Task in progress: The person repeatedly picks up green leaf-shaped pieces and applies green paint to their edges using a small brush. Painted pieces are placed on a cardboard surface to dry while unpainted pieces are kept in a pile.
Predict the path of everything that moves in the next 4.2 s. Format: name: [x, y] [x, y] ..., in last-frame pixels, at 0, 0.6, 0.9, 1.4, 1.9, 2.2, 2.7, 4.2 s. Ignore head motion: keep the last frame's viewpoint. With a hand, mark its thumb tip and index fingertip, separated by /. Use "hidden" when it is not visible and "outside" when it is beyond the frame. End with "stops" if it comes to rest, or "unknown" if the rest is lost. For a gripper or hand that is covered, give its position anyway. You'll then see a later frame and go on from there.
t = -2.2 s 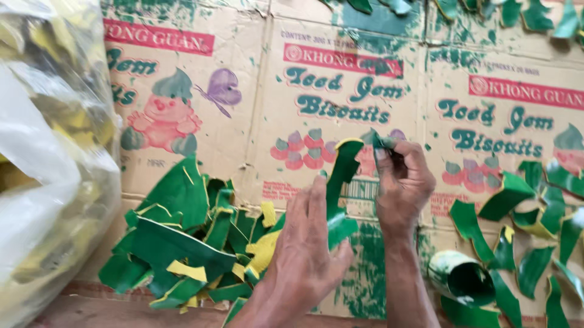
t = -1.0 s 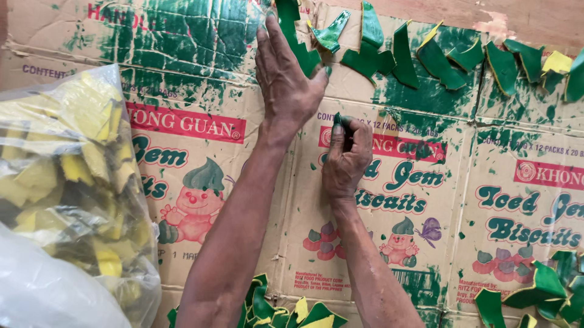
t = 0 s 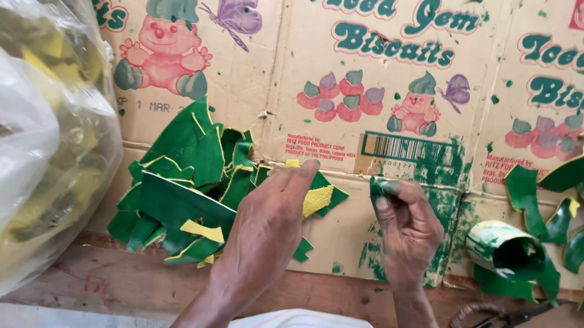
small paint-soaked green sponge applicator: [381, 188] [436, 297] [443, 300] [437, 294] [443, 290] [444, 287] [442, 278] [538, 278]
tapered green piece with narrow tail: [317, 200] [420, 272] [393, 292] [401, 292] [412, 288] [414, 295] [422, 281] [460, 267]
left hand: [292, 205]/[310, 161] [371, 265]/[392, 245] [378, 285]/[380, 229] [368, 288]/[374, 254] [393, 296]/[383, 261] [396, 300]/[387, 260] [377, 280]/[395, 268] [403, 269]/[412, 257]
right hand: [380, 199]/[385, 189] [431, 307]/[445, 302] [444, 309]/[456, 301] [437, 305]/[450, 295] [447, 301]/[457, 288] [448, 299]/[457, 285] [445, 289]/[455, 276] [541, 282]/[543, 273]

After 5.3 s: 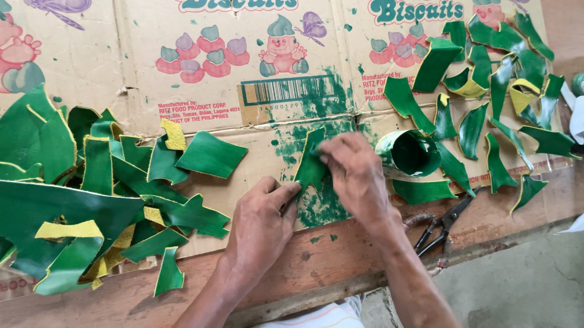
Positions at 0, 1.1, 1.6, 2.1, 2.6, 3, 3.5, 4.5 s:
small paint-soaked green sponge applicator: [320, 153] [311, 181] [313, 139] [291, 218] [287, 235] [296, 217] [308, 236] [298, 188]
tapered green piece with narrow tail: [310, 163] [311, 163] [309, 172] [314, 178] [314, 177] [306, 155] [305, 153] [301, 152]
left hand: [295, 201]/[299, 185] [295, 202]/[289, 189] [292, 204]/[281, 185] [278, 188]/[282, 174] [297, 148]/[337, 137] [284, 115]/[316, 109] [281, 117]/[314, 109] [280, 118]/[308, 105]
right hand: [326, 156]/[319, 147] [314, 187]/[308, 178] [317, 141]/[315, 132] [302, 228]/[294, 216] [298, 247]/[289, 232] [306, 222]/[298, 212] [324, 240]/[315, 235] [307, 188]/[296, 181]

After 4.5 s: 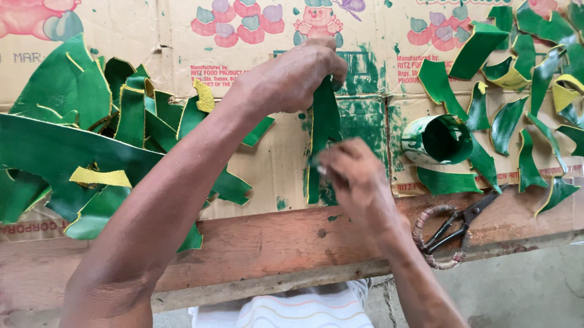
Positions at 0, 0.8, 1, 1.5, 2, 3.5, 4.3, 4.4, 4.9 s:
small paint-soaked green sponge applicator: [317, 164] [331, 114] [322, 152] [346, 192] [339, 182] outside outside outside outside
tapered green piece with narrow tail: [323, 130] [322, 132] [322, 128] [324, 131] [323, 130] outside outside outside hidden
left hand: [306, 94]/[336, 82] [307, 94]/[337, 85] [304, 91]/[336, 82] [306, 95]/[336, 86] [305, 92]/[341, 81] outside outside outside outside
right hand: [325, 166]/[315, 157] [335, 120]/[333, 108] [328, 154]/[323, 145] [353, 194]/[340, 187] [352, 194]/[347, 187] outside outside outside outside

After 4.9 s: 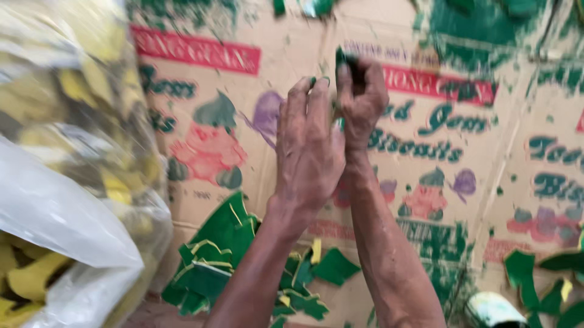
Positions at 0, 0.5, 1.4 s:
small paint-soaked green sponge applicator: [344, 58] [385, 245] outside
squarish green piece: [335, 267] [348, 276] [394, 296]
left hand: [338, 130]/[325, 83] [332, 287]/[345, 253] outside
right hand: [343, 65]/[350, 64] [385, 252]/[389, 243] outside

